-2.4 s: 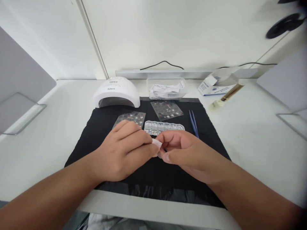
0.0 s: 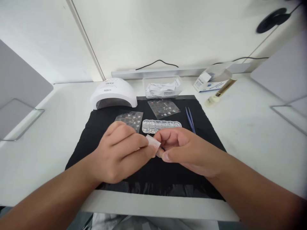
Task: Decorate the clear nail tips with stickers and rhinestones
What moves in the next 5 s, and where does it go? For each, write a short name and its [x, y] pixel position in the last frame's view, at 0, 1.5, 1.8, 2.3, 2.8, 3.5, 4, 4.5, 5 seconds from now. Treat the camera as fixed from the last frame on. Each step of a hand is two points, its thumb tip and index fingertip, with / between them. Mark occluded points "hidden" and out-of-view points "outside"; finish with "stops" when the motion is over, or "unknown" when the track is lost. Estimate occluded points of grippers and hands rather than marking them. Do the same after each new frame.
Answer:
small white wipe: [153, 142] [162, 149] [155, 145] [159, 150] [157, 151] hidden hidden [148, 156] [127, 148]
left hand: [152, 149]/[154, 152] [155, 149]/[155, 155] [154, 150]/[154, 155] [152, 151]/[155, 154] [150, 152]/[152, 155] [145, 144]/[147, 146] [147, 152]/[158, 148] [151, 150]/[150, 153] [136, 144]/[132, 148]
right hand: [162, 158]/[157, 152] [165, 161]/[159, 154] [165, 161]/[159, 155] [165, 162]/[158, 154] [168, 165]/[158, 158] [165, 160]/[159, 146] [166, 159]/[168, 141] [165, 154]/[167, 141] [161, 146]/[157, 141]

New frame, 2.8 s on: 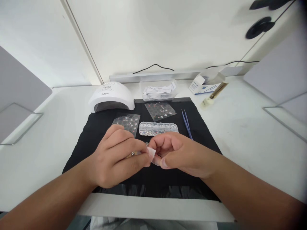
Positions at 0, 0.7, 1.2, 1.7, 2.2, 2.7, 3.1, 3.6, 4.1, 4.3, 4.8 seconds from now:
small white wipe: [151, 153] hidden hidden [143, 158] [123, 150] [124, 154] [125, 154] [125, 154] [121, 141] [122, 141] [121, 144]
left hand: [145, 154]/[147, 157] [140, 146]/[142, 148] [143, 154]/[153, 150] [147, 152]/[145, 155] [132, 146]/[128, 150] [131, 149]/[128, 152] [131, 150]/[128, 153] [131, 150]/[129, 153] [127, 137]/[124, 138] [127, 137]/[125, 138] [126, 139]/[122, 142]
right hand: [162, 166]/[152, 160] [159, 162]/[153, 148] [160, 160]/[162, 143] [160, 156]/[162, 143] [156, 148]/[152, 143] [153, 158]/[137, 157] [151, 161]/[134, 157] [149, 161]/[135, 157] [146, 161]/[138, 157] [146, 160]/[136, 156] [140, 162]/[137, 158]

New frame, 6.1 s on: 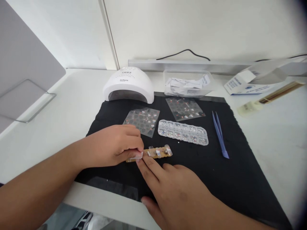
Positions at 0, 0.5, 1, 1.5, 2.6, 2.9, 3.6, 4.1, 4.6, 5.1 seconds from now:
small white wipe: [138, 156] [137, 156] [127, 147] [128, 159] [127, 156] [129, 139] [129, 123] [186, 89] [217, 98] [217, 98]
left hand: [139, 150]/[138, 155] [140, 150]/[138, 155] [130, 144]/[129, 149] [134, 151]/[133, 157] [130, 149]/[129, 156] [129, 137]/[128, 140] [135, 120]/[131, 120] [218, 97]/[207, 96] [237, 87]/[235, 83] [153, 115]/[124, 120]
right hand: [145, 195]/[136, 159] [146, 194]/[137, 159] [148, 196]/[139, 162] [143, 202]/[137, 168] [144, 197]/[137, 171] [143, 198]/[139, 172] [168, 227]/outside [164, 210]/[183, 204] [170, 221]/[166, 195] [182, 175]/[183, 174]

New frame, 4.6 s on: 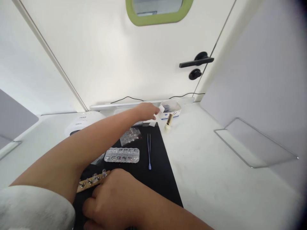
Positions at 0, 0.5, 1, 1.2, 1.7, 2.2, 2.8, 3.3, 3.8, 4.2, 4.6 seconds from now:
wooden nail tip stand: [92, 182] [92, 182] [92, 181] [95, 181] [97, 181] [90, 182] [82, 181] [73, 183] [85, 184] stops
clear nail tip: hidden hidden hidden hidden hidden hidden [78, 183] [74, 191] [83, 175] [124, 146] [151, 125]
left hand: [155, 119]/[155, 115] [86, 150]/[65, 157] [81, 192]/[86, 173] [83, 188]/[83, 184] [85, 185]/[83, 186] [83, 187]/[89, 175] [79, 183]/[77, 182] [75, 184]/[77, 186] [74, 171]/[76, 162] [142, 128]/[142, 130] [154, 121]/[151, 124]
right hand: outside/[92, 214] [94, 190]/[103, 190] [100, 184]/[95, 170] [97, 186]/[96, 174] [100, 183]/[98, 179] [89, 182]/[87, 178] [69, 186]/[75, 179] [62, 196]/[75, 187] [76, 184]/[83, 171] [124, 149]/[122, 145] [158, 122]/[148, 127]

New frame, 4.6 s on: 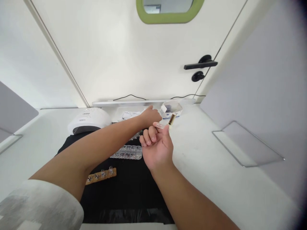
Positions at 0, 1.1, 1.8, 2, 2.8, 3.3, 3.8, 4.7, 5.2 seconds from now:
small white wipe: hidden [104, 166] [103, 163] [102, 163] [108, 163] [108, 162] [104, 162] [96, 147] [122, 134]
clear nail tip: [159, 125] [103, 169] [104, 165] [104, 165] [104, 163] [104, 163] [104, 164] [110, 161] [93, 185]
left hand: [156, 120]/[153, 123] [97, 169]/[102, 172] [100, 168]/[105, 167] [100, 167]/[106, 166] [102, 166]/[107, 163] [103, 165]/[107, 164] [103, 166]/[107, 165] [93, 149]/[96, 148] [123, 134]/[123, 135]
right hand: [167, 122]/[155, 126] [103, 170]/[101, 165] [105, 166]/[102, 161] [105, 166]/[103, 161] [107, 164]/[104, 160] [106, 165]/[103, 162] [105, 165]/[103, 161] [113, 157]/[113, 172] [85, 196]/[92, 183]

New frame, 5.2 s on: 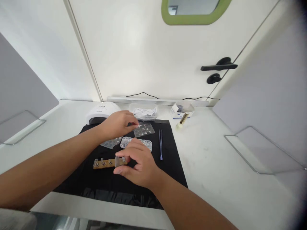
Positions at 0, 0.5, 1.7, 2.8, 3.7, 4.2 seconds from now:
small white wipe: [137, 126] [163, 107] [144, 122] stops
clear nail tip: [117, 162] [119, 159] [111, 161] stops
left hand: [138, 126]/[138, 127] [162, 107]/[163, 107] [106, 147]/[112, 143] [103, 159]/[105, 162] stops
right hand: [112, 168]/[115, 161] [112, 166]/[119, 155] [112, 165]/[110, 160] [110, 164]/[112, 163] stops

